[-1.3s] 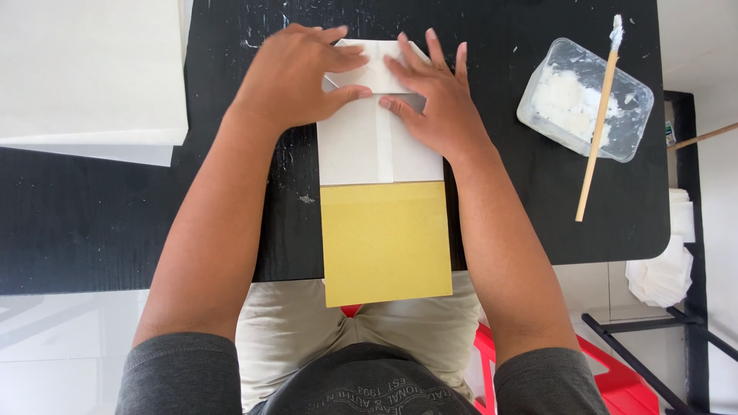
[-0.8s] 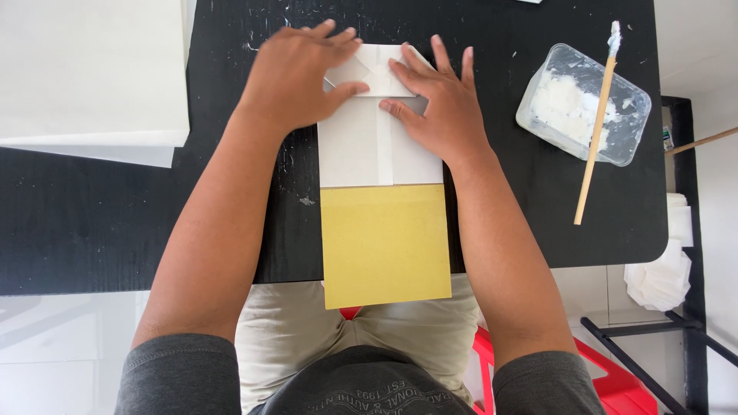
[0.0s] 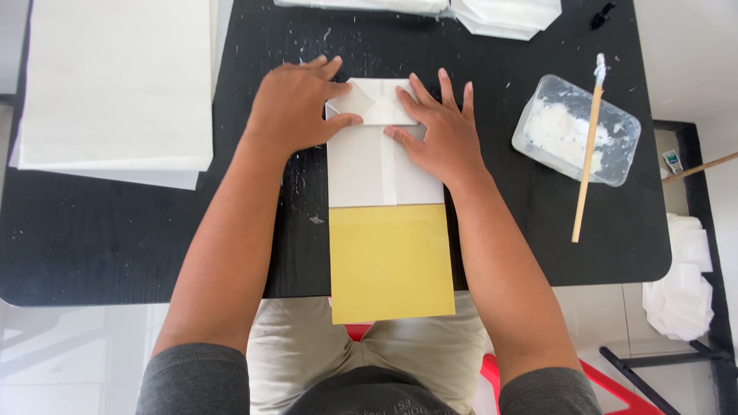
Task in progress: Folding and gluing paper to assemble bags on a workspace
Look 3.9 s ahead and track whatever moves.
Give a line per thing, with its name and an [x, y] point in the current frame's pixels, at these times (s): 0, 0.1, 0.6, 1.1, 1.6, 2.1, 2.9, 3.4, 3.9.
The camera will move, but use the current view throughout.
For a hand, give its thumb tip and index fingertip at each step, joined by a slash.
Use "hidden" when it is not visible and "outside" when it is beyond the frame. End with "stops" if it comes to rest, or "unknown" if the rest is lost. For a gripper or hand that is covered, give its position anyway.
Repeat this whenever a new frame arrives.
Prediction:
white paper bag: [384, 144] [384, 147] [386, 146] [386, 146] [385, 144] [387, 160] [455, 55] [388, 45] [355, 59]
yellow cardboard template: [391, 263] [391, 263] [391, 263] [391, 263] [383, 260] [377, 285] [297, 67] [248, 18] [242, 29]
left hand: [359, 119]/[347, 84] [376, 128]/[367, 82] [375, 120]/[356, 85] [384, 137]/[380, 101] [365, 122]/[357, 69] [378, 87]/[362, 65] [348, 60]/[354, 29] [248, 17]/[256, 20] [220, 19]/[248, 30]
right hand: [388, 129]/[398, 89] [387, 133]/[399, 83] [389, 121]/[417, 84] [391, 127]/[398, 97] [395, 123]/[408, 79] [417, 100]/[433, 68] [514, 72]/[513, 59] [440, 84]/[458, 89] [425, 93]/[429, 115]

